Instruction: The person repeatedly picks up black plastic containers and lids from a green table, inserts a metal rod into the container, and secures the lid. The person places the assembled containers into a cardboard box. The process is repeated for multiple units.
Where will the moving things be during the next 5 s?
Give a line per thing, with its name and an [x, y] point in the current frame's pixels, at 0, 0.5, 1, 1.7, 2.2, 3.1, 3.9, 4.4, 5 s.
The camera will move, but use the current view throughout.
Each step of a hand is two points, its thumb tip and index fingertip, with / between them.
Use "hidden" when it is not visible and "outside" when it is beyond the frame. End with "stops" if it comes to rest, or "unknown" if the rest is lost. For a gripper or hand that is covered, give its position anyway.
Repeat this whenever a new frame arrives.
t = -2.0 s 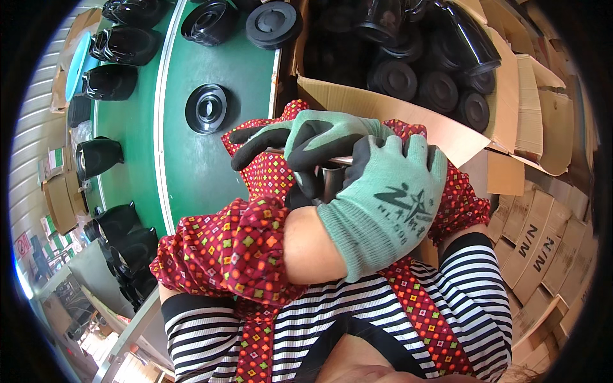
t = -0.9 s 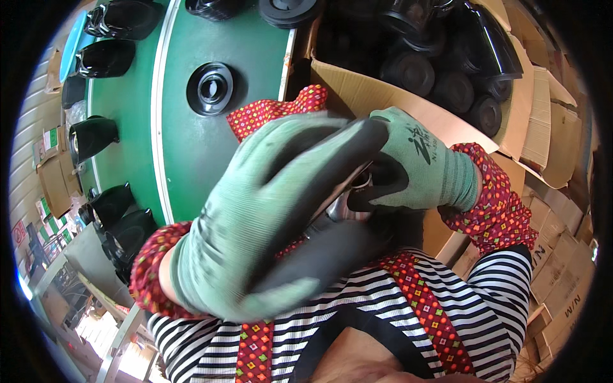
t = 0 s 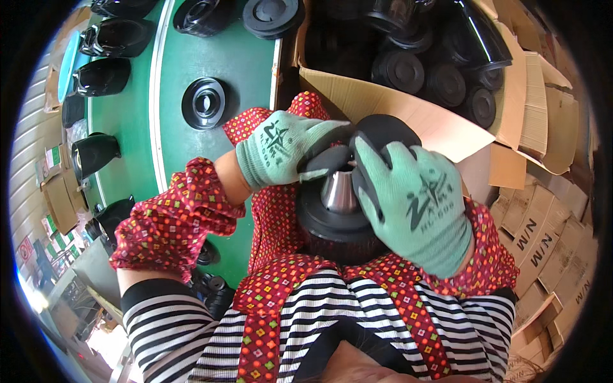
black thermos jug: [340, 230] [340, 230] [340, 230] [340, 230] [346, 224] [136, 114] [120, 101] stops
metal T-handle wrench: [341, 182] [356, 173] [334, 187] [343, 163] [277, 183] [210, 206] stops
black thermos jug: [96, 154] [96, 154] [96, 154] [96, 154] [96, 154] [96, 154] [95, 150] [115, 210] [270, 215]
left hand: [335, 165]/[354, 126] [322, 189]/[347, 158] [431, 213]/[424, 179] [406, 266]/[421, 238] [238, 155]/[225, 127] [146, 141]/[149, 131] [108, 144]/[95, 153] [154, 209]/[134, 210] [242, 232]/[217, 177]
right hand: [372, 186]/[367, 141] [304, 119]/[278, 96] [292, 187]/[264, 185] [332, 156]/[315, 128] [366, 247]/[351, 185] [281, 84]/[273, 79] [268, 111]/[267, 111] [165, 178]/[176, 116] [329, 182]/[303, 165]

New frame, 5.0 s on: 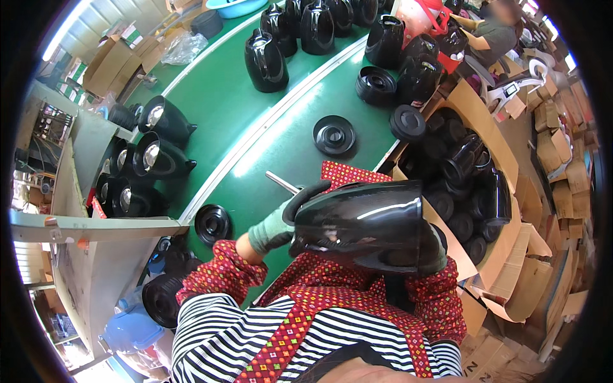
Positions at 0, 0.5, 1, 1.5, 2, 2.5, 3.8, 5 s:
black thermos jug: [356, 228] [276, 209] [255, 171] [408, 231] [349, 255] [341, 264] [370, 289] [386, 270]
round black lid: [334, 135] [334, 135] [347, 184] [390, 220] [441, 266] [410, 277] [415, 298] [437, 282]
left hand: [318, 229]/[322, 179] [270, 197]/[284, 177] [274, 174]/[294, 154] [397, 223]/[404, 195] [364, 239]/[368, 210] [321, 255]/[322, 227] [336, 265]/[342, 206] [345, 238]/[354, 214]
right hand: [409, 226]/[385, 213] [346, 144]/[362, 133] [375, 169]/[364, 165] [372, 264]/[400, 233] [448, 286]/[451, 231] [396, 311]/[414, 236] [418, 298]/[441, 247] [439, 276]/[444, 238]

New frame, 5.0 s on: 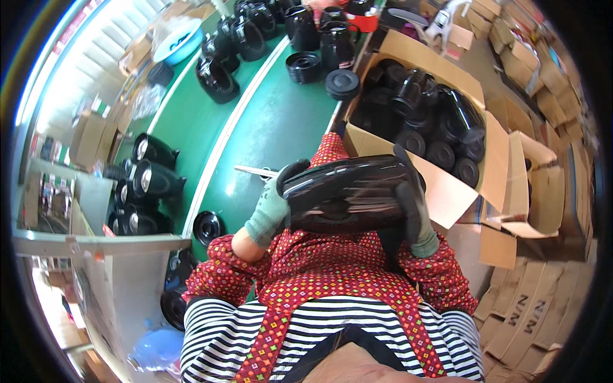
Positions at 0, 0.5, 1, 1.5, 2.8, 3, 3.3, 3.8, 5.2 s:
metal T-handle wrench: [261, 173] [261, 173] [261, 173] [273, 166] [388, 135] [383, 139] [377, 143] hidden [268, 172]
black thermos jug: [345, 196] [363, 198] [380, 199] [362, 212] [362, 174] [362, 174] [362, 174] [362, 174] [376, 203]
round black lid: [406, 191] [398, 170] [390, 150] [363, 189] hidden hidden [350, 191] hidden [372, 186]
left hand: [298, 182]/[303, 163] [359, 242]/[348, 185] [295, 224]/[297, 183] [249, 185]/[257, 167] [429, 211]/[435, 178] [430, 206]/[432, 179] [425, 230]/[433, 209] [395, 166]/[388, 119] [258, 182]/[255, 174]
right hand: [401, 182]/[394, 150] [400, 168]/[366, 163] [382, 156]/[373, 152] [358, 177]/[352, 171] [353, 170]/[345, 184] [353, 177]/[339, 183] [358, 183]/[345, 169] [374, 188]/[372, 163] [381, 228]/[388, 182]

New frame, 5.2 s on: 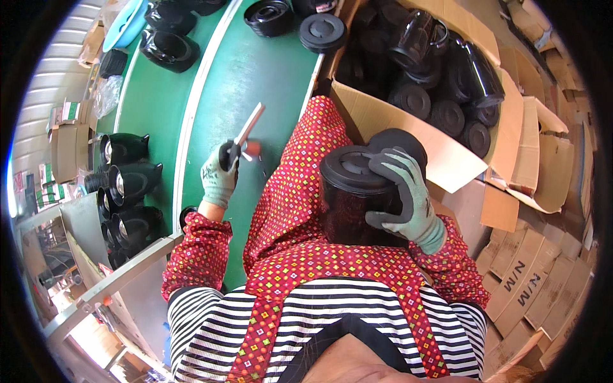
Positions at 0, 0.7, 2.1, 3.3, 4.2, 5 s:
metal T-handle wrench: [246, 139] [252, 157] stops
black thermos jug: [357, 201] [206, 112] [141, 81] stops
round black lid: [356, 169] [246, 95] hidden hidden hidden hidden
glossy black jug with handle: [414, 38] [414, 38] [413, 39] [290, 9] stops
stack of black lids: hidden hidden [381, 47] [381, 47] [381, 47] [372, 66]
left hand: [236, 152]/[232, 143] [194, 168]/[201, 154] [386, 66]/[381, 64] [264, 42]/[249, 26] [279, 54]/[242, 26] [372, 72]/[367, 44]
right hand: [366, 214]/[375, 165] [283, 76]/[279, 73] [433, 38]/[437, 50] [306, 41]/[320, 24] [317, 41]/[328, 21] [371, 52]/[378, 54]

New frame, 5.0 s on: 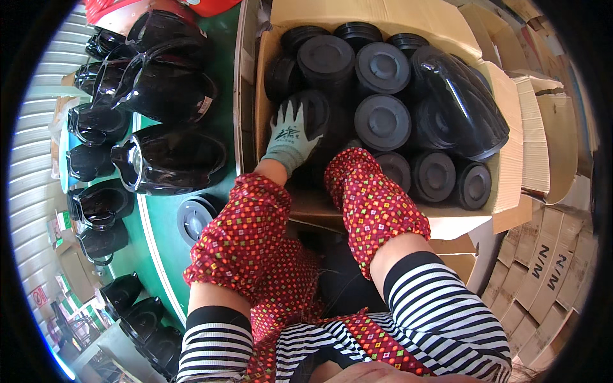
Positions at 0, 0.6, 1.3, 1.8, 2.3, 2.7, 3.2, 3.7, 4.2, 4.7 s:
stack of black lids: [318, 124] [311, 115] [325, 170] [232, 211] [202, 232] [194, 238] [189, 254] [176, 273] stops
black thermos jug: [120, 290] [120, 290] [120, 290] [120, 290] [120, 290] [120, 290] [120, 284] [92, 302] outside [268, 366]
left hand: [320, 137]/[302, 99] [323, 127]/[291, 83] [351, 248]/[312, 178] [226, 299]/[167, 275] [201, 302]/[126, 287] [133, 278]/[113, 282] [123, 286]/[116, 281] [109, 301]/[94, 295] outside [249, 372]/[205, 336]
right hand: [312, 104]/[322, 100] [301, 98]/[311, 96] [324, 115]/[310, 108] [236, 187]/[240, 178] [217, 180]/[209, 166] [172, 273]/[159, 212] [187, 287]/[141, 269] [168, 311]/[126, 289] outside/[192, 354] [327, 366]/[294, 339]

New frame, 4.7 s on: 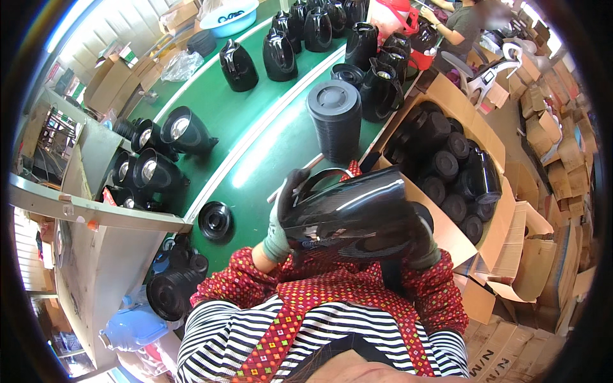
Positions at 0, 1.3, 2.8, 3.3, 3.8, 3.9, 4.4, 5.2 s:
black thermos jug: [347, 216] [343, 225] [367, 239] [379, 231] [370, 229] [369, 242] [368, 235] [375, 243]
round black lid: [332, 99] [399, 219] [428, 247] [430, 230] [433, 237] [421, 254] [434, 257] [415, 256]
left hand: [315, 219]/[292, 172] [345, 243]/[359, 210] [337, 243]/[339, 210] [342, 216]/[337, 192] [341, 234]/[339, 194] [361, 234]/[368, 203] [333, 222]/[337, 194] [348, 235]/[358, 200]
right hand: [410, 220]/[386, 202] [380, 253]/[399, 185] [416, 280]/[434, 214] [450, 219]/[422, 197] [422, 246]/[438, 201] [382, 288]/[425, 226] [438, 274]/[437, 206] [427, 218]/[392, 211]

